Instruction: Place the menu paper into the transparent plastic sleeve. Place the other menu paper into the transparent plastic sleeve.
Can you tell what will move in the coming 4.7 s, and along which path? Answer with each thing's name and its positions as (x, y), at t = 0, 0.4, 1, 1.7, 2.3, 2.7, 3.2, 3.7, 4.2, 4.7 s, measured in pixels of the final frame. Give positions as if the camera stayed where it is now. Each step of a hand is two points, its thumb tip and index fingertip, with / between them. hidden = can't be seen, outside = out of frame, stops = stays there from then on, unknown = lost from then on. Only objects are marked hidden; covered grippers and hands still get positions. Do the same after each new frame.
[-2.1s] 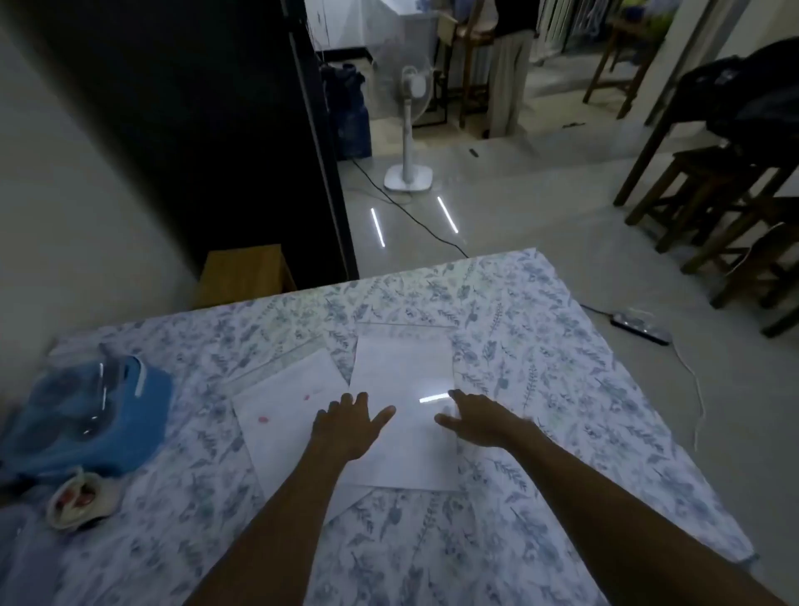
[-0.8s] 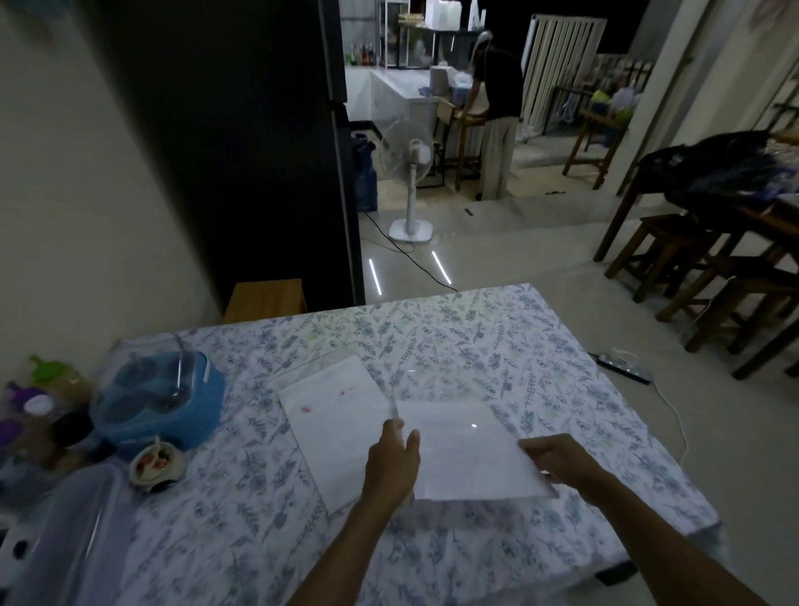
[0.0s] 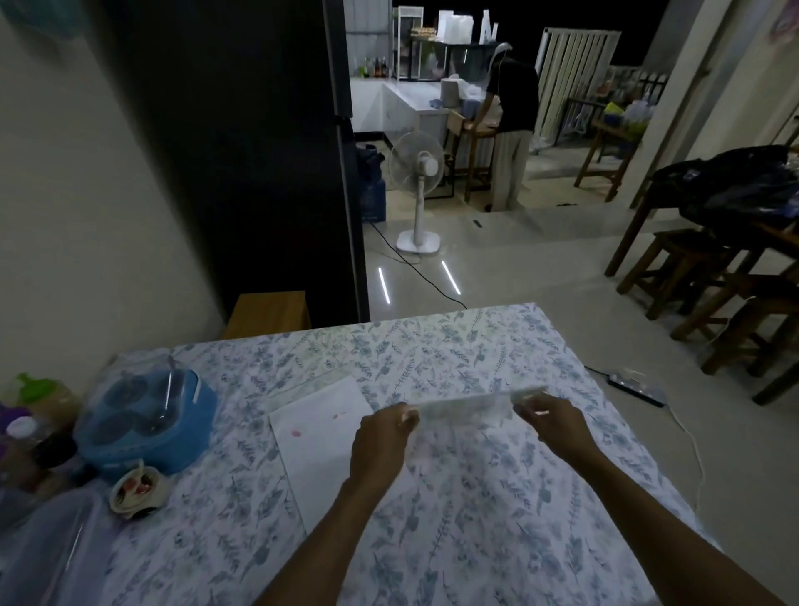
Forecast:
Thai menu in clear acrylic stand: (468, 407) (447, 368) stops
Chinese food menu in clear acrylic stand: (323, 447) (323, 447) (323, 447) (323, 447) (332, 452) (327, 476) (329, 494) (325, 444) (313, 404) (313, 394)
left hand: (410, 408)/(415, 416) (406, 356)/(398, 362) (411, 360)/(397, 377) (344, 425)/(333, 426) (304, 502)/(292, 501) (287, 518)/(265, 524) (258, 512)/(244, 532) (246, 440)/(246, 443) (242, 368)/(247, 372) (248, 361)/(251, 364)
right hand: (515, 402)/(517, 408) (494, 353)/(496, 361) (489, 356)/(489, 363) (417, 433)/(424, 427) (380, 494)/(396, 467) (389, 526)/(385, 499) (406, 501)/(398, 483) (386, 410)/(381, 411) (370, 370)/(368, 371) (365, 367)/(366, 360)

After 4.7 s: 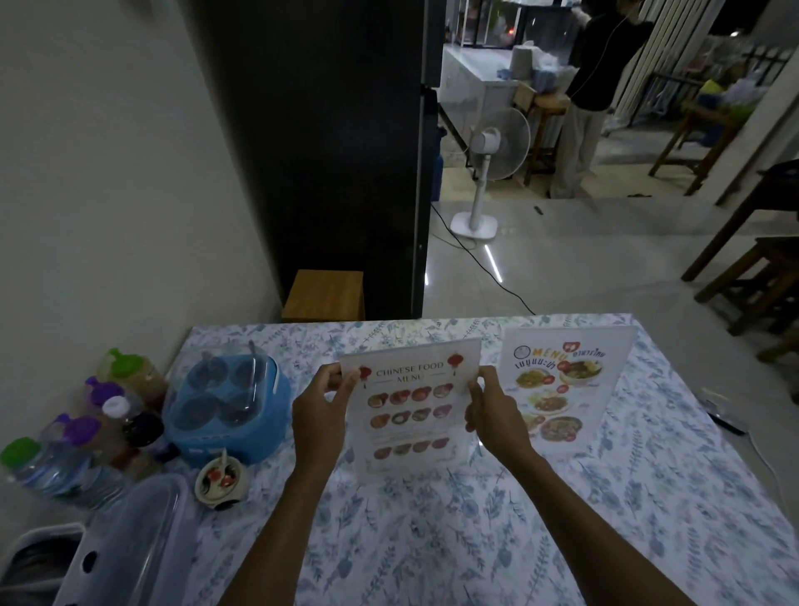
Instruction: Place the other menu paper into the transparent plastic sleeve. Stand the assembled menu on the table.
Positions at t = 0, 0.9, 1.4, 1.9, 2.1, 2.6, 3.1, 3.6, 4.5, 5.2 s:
Thai menu in clear acrylic stand: (558, 390) (558, 390) (558, 390) (558, 390) (558, 390) (541, 393) (572, 381) (648, 323) (602, 275) (608, 272)
left hand: (352, 370)/(352, 371) (355, 403)/(348, 392) (375, 427)/(373, 415) (503, 443)/(502, 435) (518, 441)/(507, 429) (511, 435)/(486, 422) (521, 411)/(518, 422) (595, 351)/(592, 360) (569, 303)/(563, 308) (578, 305)/(565, 304)
right hand: (472, 385)/(471, 376) (475, 395)/(470, 386) (493, 421)/(501, 399) (595, 458)/(601, 440) (614, 457)/(619, 441) (584, 439)/(588, 427) (614, 434)/(615, 426) (684, 371)/(685, 369) (633, 314)/(636, 315) (642, 317)/(648, 308)

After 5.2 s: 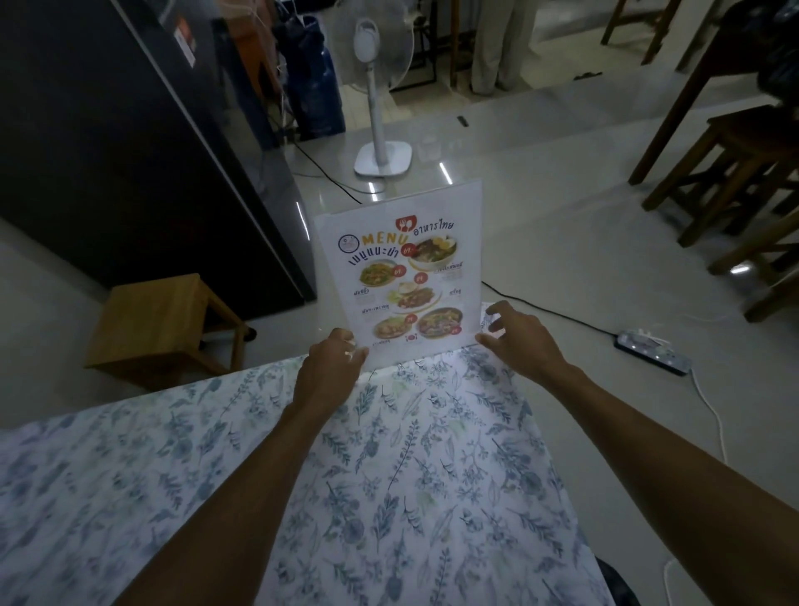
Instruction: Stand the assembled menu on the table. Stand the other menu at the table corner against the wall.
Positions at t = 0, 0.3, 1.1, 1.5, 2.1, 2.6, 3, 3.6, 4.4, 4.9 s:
left hand: (365, 345)/(352, 342) (356, 380)/(340, 368) outside outside outside outside/(12, 564) outside outside outside outside
right hand: (476, 336)/(490, 315) (479, 363)/(500, 348) outside outside outside outside/(165, 571) (31, 528)/(73, 494) outside outside outside

